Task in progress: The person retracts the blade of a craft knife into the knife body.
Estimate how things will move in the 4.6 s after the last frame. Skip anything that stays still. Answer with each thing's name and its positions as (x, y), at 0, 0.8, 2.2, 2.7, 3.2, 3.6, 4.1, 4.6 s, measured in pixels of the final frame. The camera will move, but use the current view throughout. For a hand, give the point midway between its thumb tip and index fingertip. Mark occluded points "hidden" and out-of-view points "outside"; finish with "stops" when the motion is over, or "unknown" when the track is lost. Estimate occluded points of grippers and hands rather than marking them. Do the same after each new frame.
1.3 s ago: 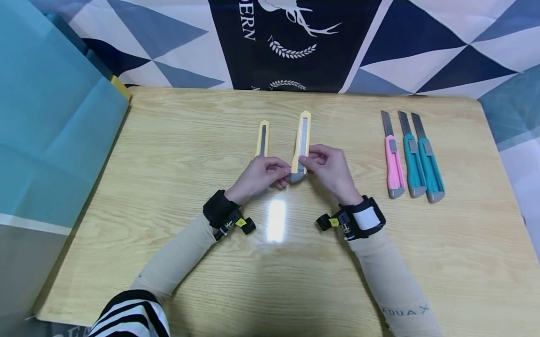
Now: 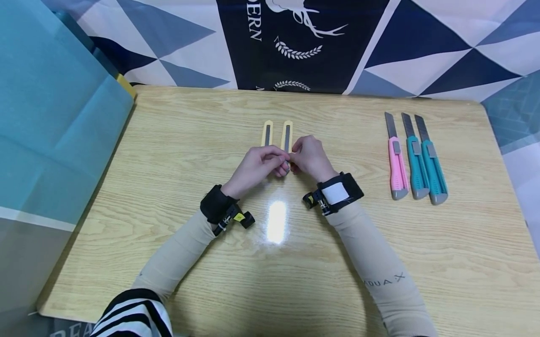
pink craft knife: (397, 168) (397, 168) (397, 168) (389, 168) (383, 166) (366, 151) (346, 147) (338, 150)
left hand: (295, 159) (297, 161) (304, 171) (305, 173) (308, 168) (327, 168) (336, 176) (334, 180)
right hand: (298, 154) (301, 153) (409, 153) (401, 159) (393, 159) (377, 144) (353, 144) (349, 143)

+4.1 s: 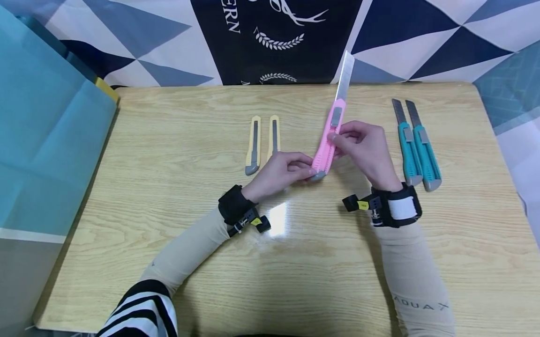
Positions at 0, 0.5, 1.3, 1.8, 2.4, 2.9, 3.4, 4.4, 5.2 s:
pink craft knife: (329, 139) (322, 143) (330, 154) (330, 156) (330, 156) (330, 156) (328, 156) (329, 150) (326, 147)
left hand: (324, 170) (323, 174) (326, 182) (326, 184) (326, 186) (325, 184) (325, 184) (324, 178) (322, 176)

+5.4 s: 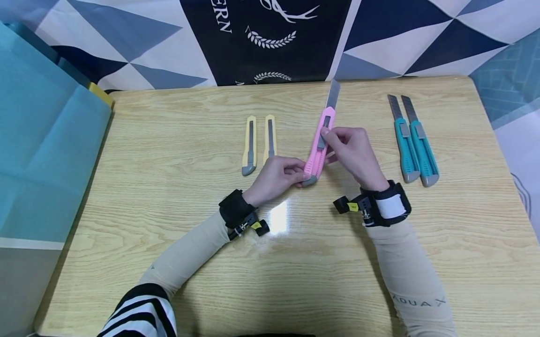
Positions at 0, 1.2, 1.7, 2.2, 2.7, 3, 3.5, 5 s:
pink craft knife: (320, 146) (317, 145) (317, 144) (317, 144) (316, 145) (314, 142) (314, 139) (311, 138)
right hand: (329, 135) (326, 136) (326, 137) (325, 137) (323, 142) (321, 140) (321, 140) (317, 143)

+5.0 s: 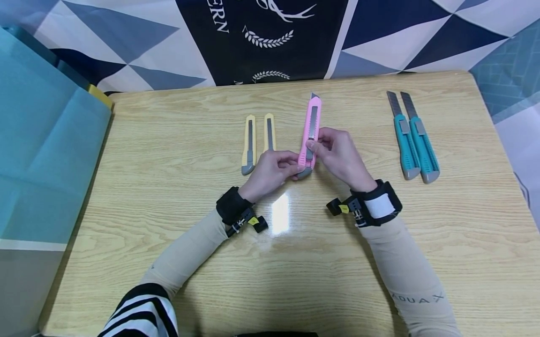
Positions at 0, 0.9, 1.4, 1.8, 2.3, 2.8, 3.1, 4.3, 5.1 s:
pink craft knife: (310, 137) (312, 132) (311, 132) (310, 132) (309, 130) (307, 127) (306, 126) (304, 130) (293, 144)
left hand: (313, 165) (311, 163) (311, 163) (310, 163) (308, 161) (308, 158) (308, 158) (307, 158) (286, 135)
right hand: (316, 142) (317, 141) (316, 142) (315, 143) (313, 143) (314, 142) (315, 143) (313, 143) (305, 151)

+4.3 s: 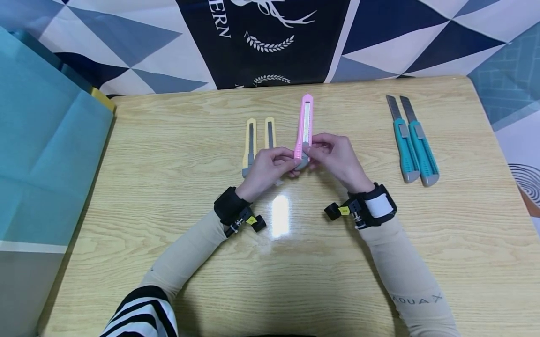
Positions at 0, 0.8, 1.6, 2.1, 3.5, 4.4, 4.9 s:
pink craft knife: (305, 133) (294, 146) stops
left hand: (307, 161) (287, 138) (289, 143) (289, 142) (294, 147) (303, 157) (319, 177)
right hand: (314, 146) (305, 154) (304, 151) (305, 151) (403, 120) (414, 139) (410, 146)

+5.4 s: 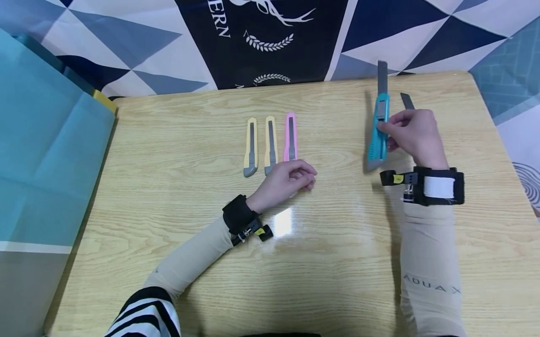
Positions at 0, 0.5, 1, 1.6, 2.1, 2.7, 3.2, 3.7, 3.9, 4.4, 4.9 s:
teal craft knife: (380, 132) (345, 134) (349, 144) (348, 153) (346, 154) (345, 155) (342, 155) (342, 155) (341, 155) (340, 150) (341, 149)
left hand: (322, 177) (327, 160) (344, 170) (344, 178) (343, 179) (344, 182) (341, 180) stops
right hand: (391, 126) (358, 127) (358, 136) (360, 127) (358, 127) (355, 127) (352, 129) stops

